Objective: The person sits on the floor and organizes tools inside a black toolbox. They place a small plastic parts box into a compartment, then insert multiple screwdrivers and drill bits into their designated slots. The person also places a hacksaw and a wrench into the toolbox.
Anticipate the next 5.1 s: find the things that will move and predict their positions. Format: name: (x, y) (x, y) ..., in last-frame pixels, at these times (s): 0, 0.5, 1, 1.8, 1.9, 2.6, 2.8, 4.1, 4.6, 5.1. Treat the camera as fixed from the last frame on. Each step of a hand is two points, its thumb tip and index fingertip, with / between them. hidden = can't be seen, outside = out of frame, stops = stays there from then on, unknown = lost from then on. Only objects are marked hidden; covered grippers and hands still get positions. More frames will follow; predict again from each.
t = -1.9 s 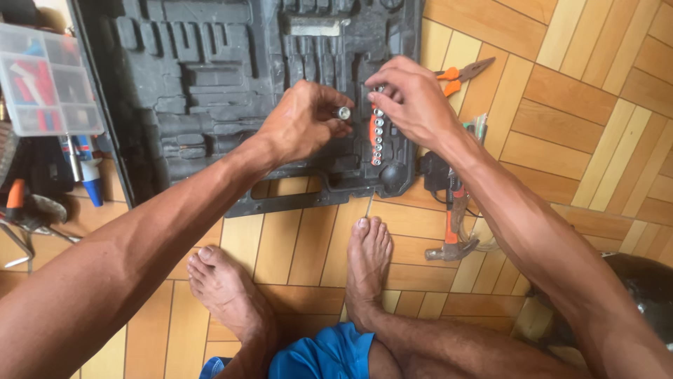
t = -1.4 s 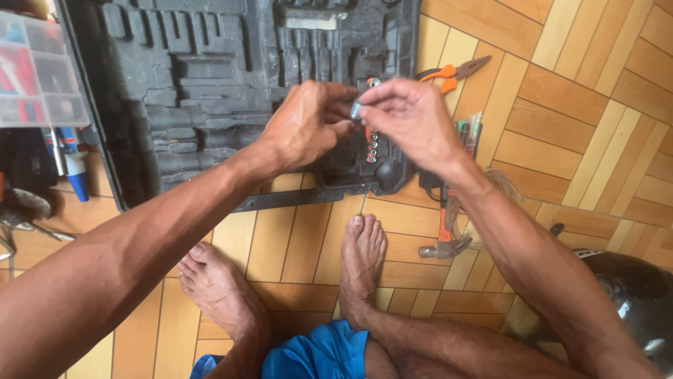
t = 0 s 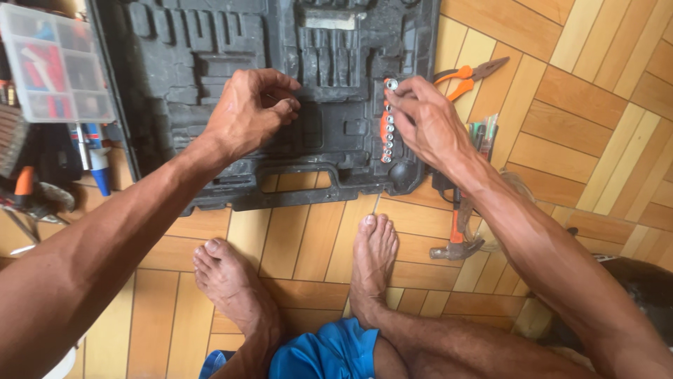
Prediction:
small chrome socket: (391, 96) (385, 99) (378, 102) stops
clear plastic parts box with orange latch: (57, 65) (34, 60) (50, 68) (15, 43) (51, 41) (359, 111) (337, 121) (324, 133) (331, 134) (327, 130)
left hand: (285, 106)/(293, 89) (136, 71)/(121, 19) (69, 135)/(29, 14) (58, 110)/(4, 17) (77, 113)/(55, 25) (307, 145)/(323, 63) (286, 147)/(315, 89) (296, 155)/(306, 106) (295, 156)/(315, 113) (295, 174)/(305, 160)
right hand: (393, 116)/(392, 111) (391, 141)/(380, 104) (388, 137)/(382, 104) (362, 145)/(350, 125) (359, 142)/(347, 123) (369, 123)/(355, 82) (352, 128)/(338, 100) (335, 128)/(331, 117) (346, 144)/(343, 114) (344, 170)/(349, 143)

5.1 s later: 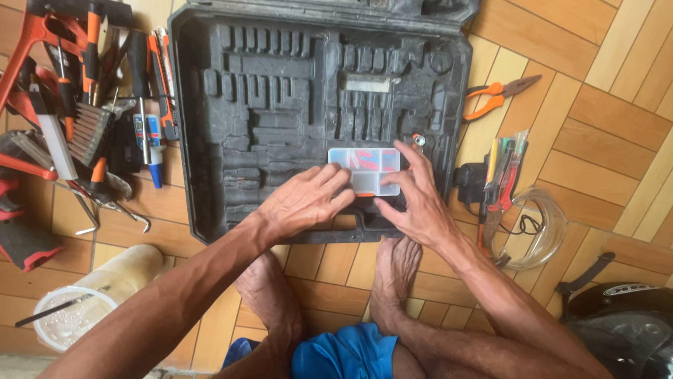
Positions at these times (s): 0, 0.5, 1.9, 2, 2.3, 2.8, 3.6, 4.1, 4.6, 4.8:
clear plastic parts box with orange latch: (364, 172) (363, 177) (361, 181) (359, 177) (361, 172) (344, 167) stops
set of rusty screwdriver bits in black holder: (90, 135) (90, 135) (90, 135) (90, 135) (90, 135) (67, 161) (156, 123) (320, 142) (315, 129) (295, 115)
left hand: (332, 204)/(343, 193) (331, 202)/(346, 160) (340, 212)/(342, 163) (333, 240)/(338, 166) (325, 248)/(339, 166) (86, 177)/(52, 150) (121, 134)/(127, 119) (280, 148)/(285, 93) (284, 135)/(291, 87) (275, 100)/(290, 76)
right hand: (377, 202)/(384, 179) (382, 201)/(377, 154) (380, 204)/(374, 167) (378, 208)/(374, 165) (379, 205)/(375, 162) (417, 206)/(395, 173) (369, 183)/(346, 153) (350, 116)/(322, 107) (336, 109)/(315, 102) (308, 110)/(307, 87)

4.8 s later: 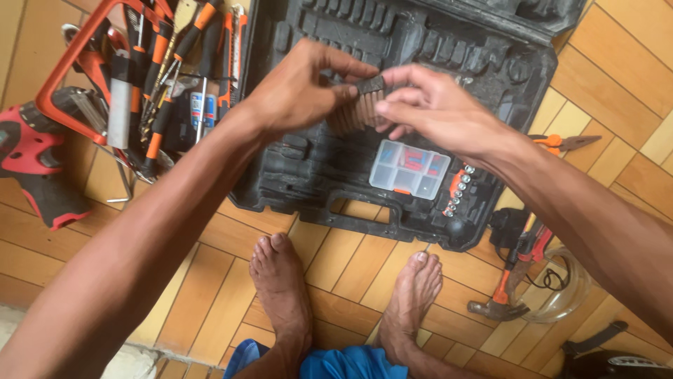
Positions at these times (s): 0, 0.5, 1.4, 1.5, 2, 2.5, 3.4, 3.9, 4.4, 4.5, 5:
set of rusty screwdriver bits in black holder: (357, 107) (342, 96) (338, 105) (337, 107) (335, 110) (338, 123) (337, 120) (339, 114) (345, 109) (343, 117) (337, 110)
left hand: (351, 89)/(370, 67) (337, 85)/(343, 75) (320, 89)/(332, 80) (317, 95)/(328, 87) (309, 115)/(320, 93) (305, 140)/(319, 121) (312, 134)/(323, 118) (313, 124)/(330, 103) (317, 121)/(338, 85) (321, 127)/(344, 87) (318, 124)/(334, 102)
right hand: (383, 106)/(382, 82) (358, 93)/(360, 86) (360, 99)/(358, 97) (354, 104)/(365, 109) (351, 124)/(356, 100) (357, 148)/(357, 129) (350, 144)/(347, 107) (352, 140)/(350, 112) (350, 135)/(355, 94) (350, 140)/(353, 100) (347, 131)/(343, 106)

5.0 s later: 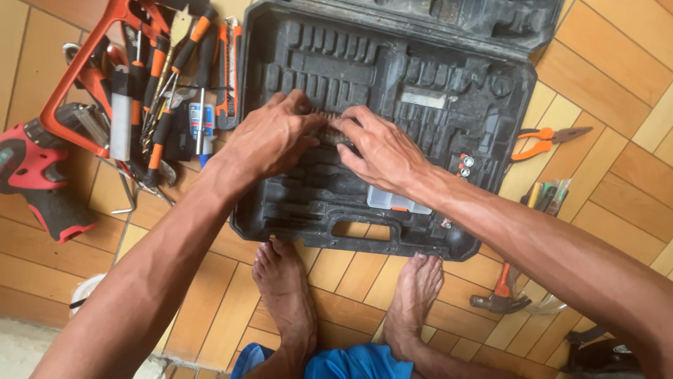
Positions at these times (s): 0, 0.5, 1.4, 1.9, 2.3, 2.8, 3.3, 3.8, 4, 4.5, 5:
small black and orange precision screwdriver: (162, 133) (162, 133) (162, 133) (162, 133) (162, 133) (236, 107) (312, 81) (347, 31) (346, 45) (348, 50) (324, 29)
left hand: (313, 144)/(328, 120) (308, 138)/(320, 119) (310, 138)/(322, 115) (309, 155)/(317, 124) (306, 168)/(318, 131) (185, 115)/(158, 101) (279, 83)/(313, 70) (355, 18)/(342, 25) (353, 21)/(338, 25) (352, 32)/(338, 27) outside/(295, 25)
right hand: (342, 149)/(337, 124) (337, 157)/(340, 110) (341, 143)/(339, 115) (350, 154)/(338, 126) (356, 164)/(340, 131) (398, 180)/(383, 160) (405, 132)/(390, 111) (423, 103)/(410, 90) (420, 112)/(408, 100) (417, 120)/(406, 108) (433, 119)/(423, 110)

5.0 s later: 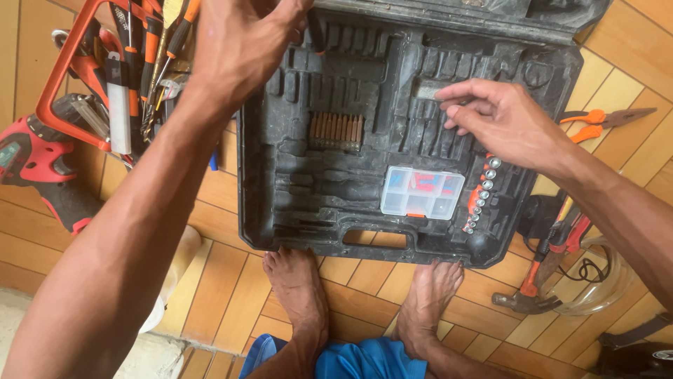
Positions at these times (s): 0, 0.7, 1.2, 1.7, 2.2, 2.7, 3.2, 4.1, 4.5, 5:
small black and orange precision screwdriver: (314, 29) (434, 132) (411, 126) (411, 122) (417, 103) (413, 102) (424, 101) (412, 99) stops
small black and orange precision screwdriver: (133, 75) (133, 75) (133, 75) (133, 75) (133, 75) (133, 75) (133, 75) (287, 111) (362, 128) (422, 158)
left hand: outside/(294, 12) (400, 184)/(449, 164) (385, 183)/(424, 154) (386, 177)/(407, 150) (392, 161)/(413, 137) (388, 171)/(402, 132) (398, 170)/(411, 139) (145, 52)/(135, 51) (380, 89)/(378, 84) (413, 133)/(420, 135)
right hand: (452, 114)/(442, 101) (431, 140)/(418, 131) (405, 125)/(406, 123) (402, 121)/(425, 108) (411, 102)/(434, 96) (408, 113)/(422, 89) (421, 84)/(425, 94) (425, 105)/(418, 96) (418, 169)/(403, 147) (415, 188)/(417, 171)

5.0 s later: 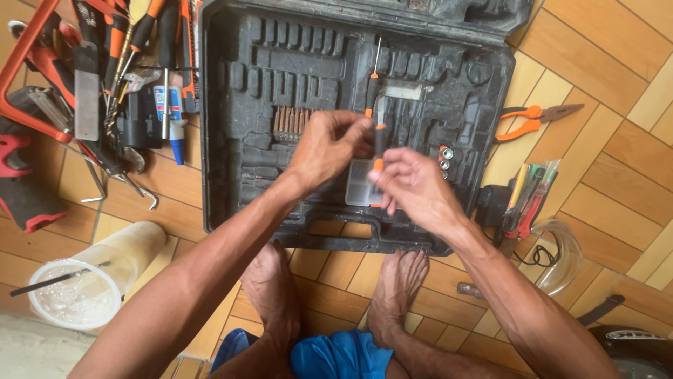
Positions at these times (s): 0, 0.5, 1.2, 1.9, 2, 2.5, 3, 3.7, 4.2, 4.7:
small black and orange precision screwdriver: (379, 145) (451, 65) (396, 58) (398, 62) (398, 64) (400, 58) (393, 67) (390, 77) (391, 72) (386, 80)
left hand: (369, 122)/(377, 126) (335, 116)/(342, 106) (331, 117)/(339, 108) (335, 126)/(344, 108) (336, 125)/(346, 108) (357, 130)/(350, 101) (358, 131)/(349, 102) (355, 131)/(352, 86) (363, 96)/(393, 52) (273, 85)/(272, 54)
right hand: (375, 175)/(378, 161) (478, 37)/(475, 41) (396, 21)/(403, 35) (397, 45)/(418, 37) (397, 40)/(418, 31) (398, 40)/(419, 11) (389, 53)/(408, 12) (385, 73)/(400, 34) (397, 75)/(401, 70) (384, 77)/(403, 83)

